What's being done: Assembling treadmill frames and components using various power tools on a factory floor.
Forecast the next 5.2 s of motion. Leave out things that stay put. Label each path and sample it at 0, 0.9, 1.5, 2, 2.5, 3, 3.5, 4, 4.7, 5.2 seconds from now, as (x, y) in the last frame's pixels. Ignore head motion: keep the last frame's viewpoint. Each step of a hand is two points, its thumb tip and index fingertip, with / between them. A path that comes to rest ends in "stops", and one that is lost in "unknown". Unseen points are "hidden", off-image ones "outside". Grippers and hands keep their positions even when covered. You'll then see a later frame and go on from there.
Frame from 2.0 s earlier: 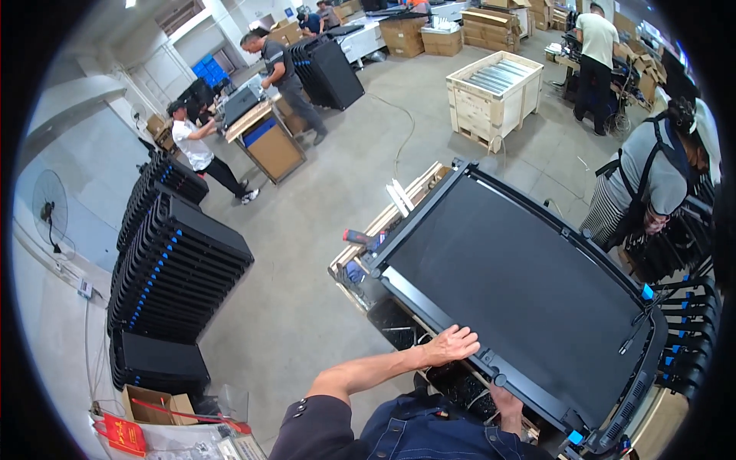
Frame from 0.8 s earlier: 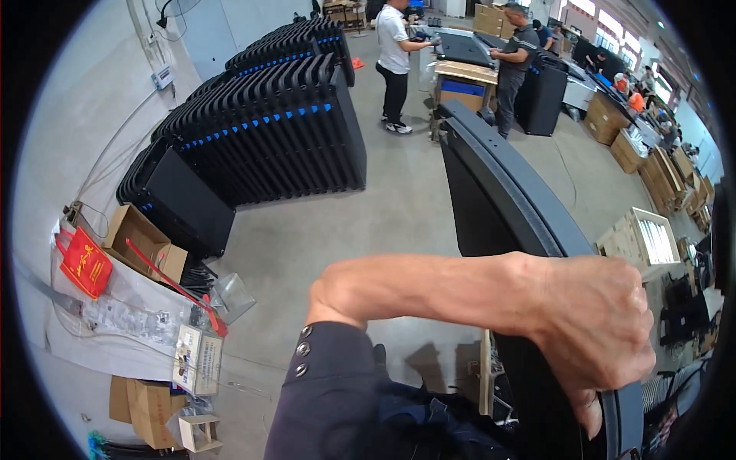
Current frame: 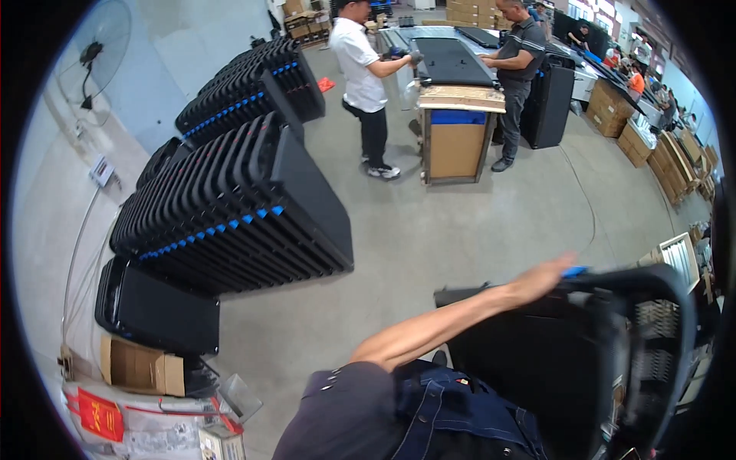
assembled black treadmill: (563, 362) (471, 207) (471, 162) (459, 140) stops
left hand: (564, 264)/(564, 272) (404, 161)/(411, 169) (416, 132)/(422, 135) (417, 149)/(418, 153) (431, 269)/(431, 271) (456, 375)/(451, 371) (486, 449)/(480, 447) (434, 447)/(430, 453) outside outside
right hand: (546, 382)/(529, 386) (543, 172)/(525, 179) (526, 134)/(520, 142) (481, 286)/(480, 291) (401, 344)/(394, 346) (356, 416)/(355, 411) outside outside outside unknown

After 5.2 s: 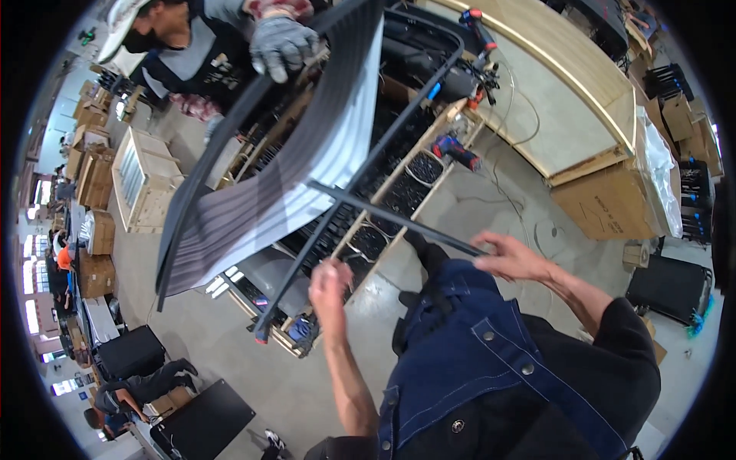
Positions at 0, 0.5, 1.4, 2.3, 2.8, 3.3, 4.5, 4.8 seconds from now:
treadmill deck with running belt: (270, 161) (274, 158) (299, 156) (306, 151) (304, 162) (304, 164) (307, 158) (307, 158)
long black bar: (397, 219) (293, 146) hidden hidden hidden hidden hidden hidden
left hand: (329, 268)/(334, 259) (178, 192)/(196, 182) (279, 221)/(285, 219) (281, 245)/(293, 229) (296, 261)/(312, 258) (276, 297)/(288, 273) (283, 266)/(297, 267) (317, 248)/(329, 252)
right hand: (477, 263)/(473, 252) (317, 166)/(311, 155) (308, 188)/(306, 189) (424, 44)/(420, 52) (435, 66)/(437, 66) (452, 88)/(452, 75) (494, 93)/(499, 87) (477, 105)/(485, 97)

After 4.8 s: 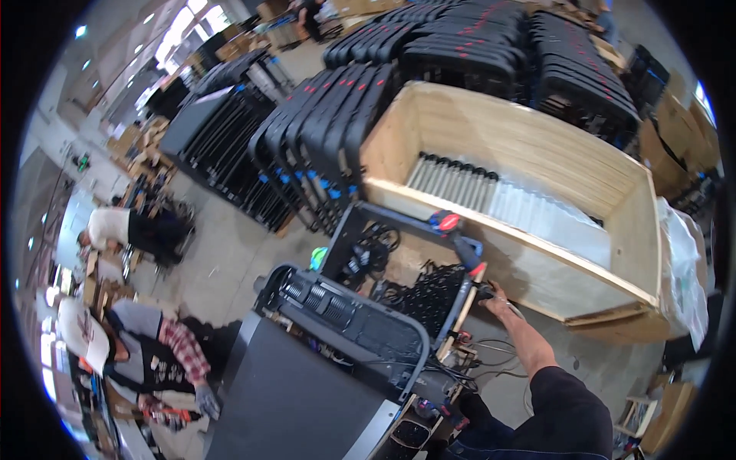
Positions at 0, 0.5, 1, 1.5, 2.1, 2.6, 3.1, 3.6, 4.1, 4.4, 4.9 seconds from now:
treadmill deck with running belt: (305, 402) (305, 402) (305, 402) (305, 402) (305, 402) (305, 402) (305, 402) (305, 402) (292, 401) stops
black pneumatic screwdriver with hose: (485, 292) (517, 276) (580, 376) outside outside outside outside outside outside outside outside
left hand: outside outside outside (342, 454)/(342, 455) outside outside outside outside outside stops
right hand: (478, 301)/(488, 281) (515, 269)/(516, 261) (597, 357)/(585, 337) outside/(449, 449) outside outside/(347, 452) outside outside outside outside outside

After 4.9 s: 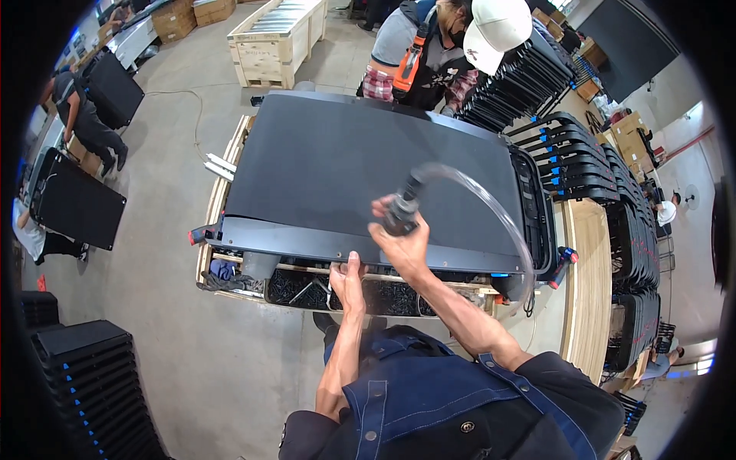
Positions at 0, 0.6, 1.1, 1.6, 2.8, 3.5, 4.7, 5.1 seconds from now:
black pneumatic screwdriver with hose: (401, 214) (422, 220) (410, 216) (424, 237) (420, 234) (420, 234) (425, 224) (421, 227)
small silver wrench: (311, 287) hidden hidden (320, 283) (333, 365) hidden (383, 294) (389, 294)
left hand: (352, 254)/(350, 254) (275, 230)/(284, 229) (270, 226)/(278, 229) (304, 273)/(303, 276) (325, 321)/(332, 327) (374, 321)/(375, 308) (386, 252)/(388, 252) (387, 254)/(388, 249)
right hand: (373, 229)/(383, 205) (398, 229)/(406, 206) (383, 242)/(383, 218) (401, 255)/(410, 230) (344, 303)/(343, 301) (387, 321)/(387, 312) (397, 241)/(407, 215) (394, 246)/(405, 223)

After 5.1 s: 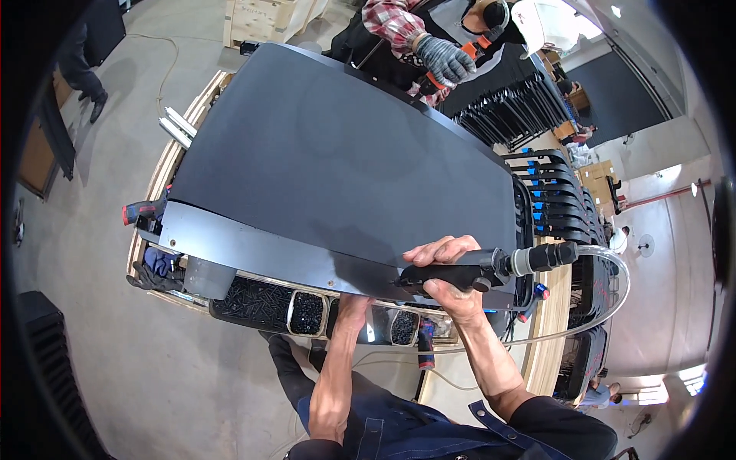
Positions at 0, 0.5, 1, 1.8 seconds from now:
black pneumatic screwdriver with hose: (471, 270) (470, 269) (455, 283) (526, 387)
small silver wrench: (370, 324) (364, 317) (289, 312) hidden
left hand: (373, 275)/(372, 268) (365, 288)/(369, 283) (271, 299)/(267, 288) (335, 284)/(337, 275)
right hand: (426, 288)/(443, 257) (434, 284)/(450, 224) (412, 276)/(438, 247) (520, 378)/(521, 384)

